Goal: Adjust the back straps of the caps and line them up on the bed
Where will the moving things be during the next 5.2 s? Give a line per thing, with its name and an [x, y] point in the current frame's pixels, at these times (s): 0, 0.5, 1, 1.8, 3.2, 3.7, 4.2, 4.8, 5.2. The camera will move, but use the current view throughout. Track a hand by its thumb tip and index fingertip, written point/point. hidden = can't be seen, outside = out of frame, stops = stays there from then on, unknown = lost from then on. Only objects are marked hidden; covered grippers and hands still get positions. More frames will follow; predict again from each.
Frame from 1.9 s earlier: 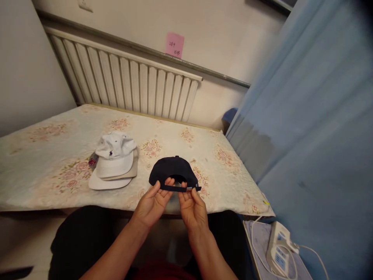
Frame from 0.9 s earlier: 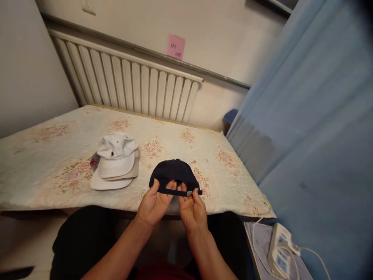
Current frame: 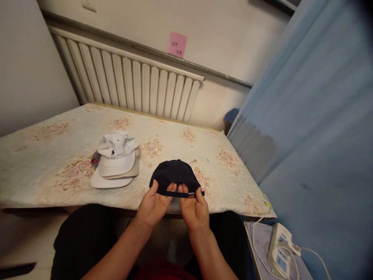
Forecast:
dark navy baseball cap: [175, 173] [175, 173] [175, 173] [177, 171] [177, 175] [183, 175] [178, 178] [172, 178] [169, 173]
left hand: [156, 181]/[165, 173] [148, 178]/[157, 168] [149, 177]/[156, 166] [155, 173]/[162, 164] [165, 187]/[166, 188] [168, 191]/[169, 188] [166, 195]/[166, 192] [165, 195]/[165, 193] [170, 194]/[171, 198]
right hand: [198, 186]/[195, 181] [201, 187]/[195, 180] [201, 185]/[196, 179] [203, 181]/[197, 172] [206, 178]/[201, 172] [175, 193]/[178, 175] [178, 185]/[179, 176] [194, 171]/[192, 170] [185, 157]/[183, 156]

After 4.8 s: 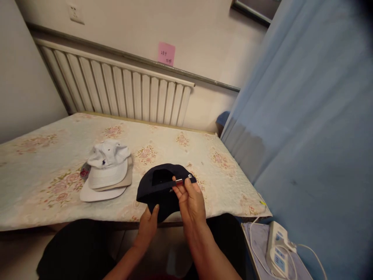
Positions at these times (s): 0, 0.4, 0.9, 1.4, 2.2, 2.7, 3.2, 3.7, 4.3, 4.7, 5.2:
dark navy baseball cap: [165, 185] [161, 181] [160, 196] [168, 211] [172, 215] [170, 218] [171, 220] [169, 221] stops
left hand: [159, 204]/[159, 201] [165, 202]/[166, 206] [147, 200]/[148, 198] [162, 190]/[169, 180] [166, 197]/[166, 199] [166, 201]/[165, 200] [165, 203]/[165, 201] [165, 204]/[166, 199] [162, 208]/[160, 205] stops
right hand: [186, 177]/[185, 176] [177, 163]/[175, 162] [167, 182]/[169, 186] [170, 196]/[169, 199] [174, 189]/[175, 196] [170, 197]/[172, 199] [170, 200]/[172, 199] [167, 207]/[167, 206] [170, 208]/[168, 205] [171, 207]/[166, 204] [169, 208]/[165, 204]

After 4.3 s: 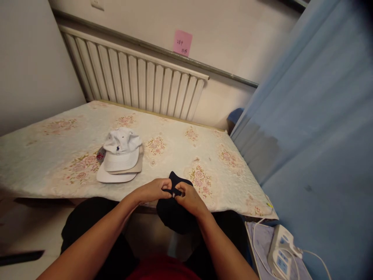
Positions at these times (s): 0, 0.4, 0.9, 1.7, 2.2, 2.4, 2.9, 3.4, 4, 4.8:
right hand: [178, 197]/[176, 194] [179, 196]/[175, 193] [177, 197]/[173, 192] [178, 193]/[173, 197] [181, 191]/[179, 194] [181, 192]/[180, 195] [181, 191]/[178, 192] [180, 192]/[177, 195] [175, 194]/[175, 198] [181, 194]/[179, 184]

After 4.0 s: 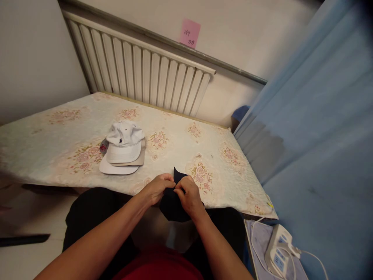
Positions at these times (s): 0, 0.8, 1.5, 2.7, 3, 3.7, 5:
dark navy baseball cap: [175, 202] [179, 201] [179, 202] [181, 202] [181, 200] [182, 199] [192, 191]
left hand: [176, 187]/[172, 183] [176, 186]/[172, 184] [176, 190]/[174, 187] [175, 193]/[177, 190] [176, 190]/[175, 186] [179, 193]/[177, 189] [188, 191]/[187, 187]
right hand: [177, 188]/[176, 192] [183, 188]/[181, 179] [180, 193]/[181, 192] [185, 193]/[183, 188] [195, 192]/[195, 198] [196, 199]/[194, 198] [199, 178]/[192, 181]

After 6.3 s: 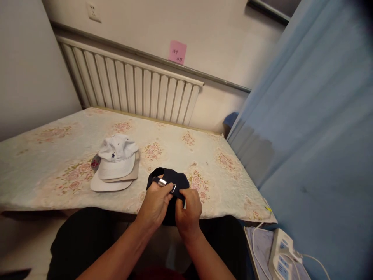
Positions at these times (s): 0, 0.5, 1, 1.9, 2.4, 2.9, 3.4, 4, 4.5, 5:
left hand: [176, 182]/[173, 181] [173, 184]/[167, 181] [174, 185]/[166, 188] [174, 188]/[169, 186] [174, 187]/[171, 187] [175, 189]/[172, 188] [173, 190]/[171, 188] [173, 190]/[171, 188] [173, 189]/[171, 186] [166, 185]/[164, 184]
right hand: [184, 198]/[179, 193] [178, 198]/[175, 194] [177, 198]/[174, 191] [174, 199]/[172, 195] [175, 200]/[173, 196] [175, 202]/[174, 199] [174, 203]/[172, 200] [175, 202]/[172, 199] [174, 202]/[172, 199] [171, 207]/[172, 198]

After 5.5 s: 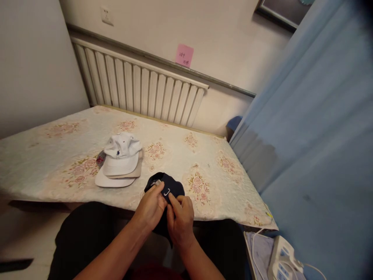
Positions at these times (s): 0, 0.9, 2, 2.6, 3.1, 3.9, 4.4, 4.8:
left hand: [165, 182]/[163, 185] [169, 189]/[176, 180] [170, 192]/[175, 182] [174, 183]/[175, 173] [172, 181]/[175, 175] [171, 184]/[175, 179] [160, 181]/[166, 174] [168, 185]/[173, 178]
right hand: [172, 206]/[169, 193] [175, 204]/[176, 190] [173, 206]/[172, 191] [174, 208]/[179, 192] [177, 206]/[184, 188] [185, 204]/[185, 187] [184, 204]/[184, 188] [184, 202]/[187, 185]

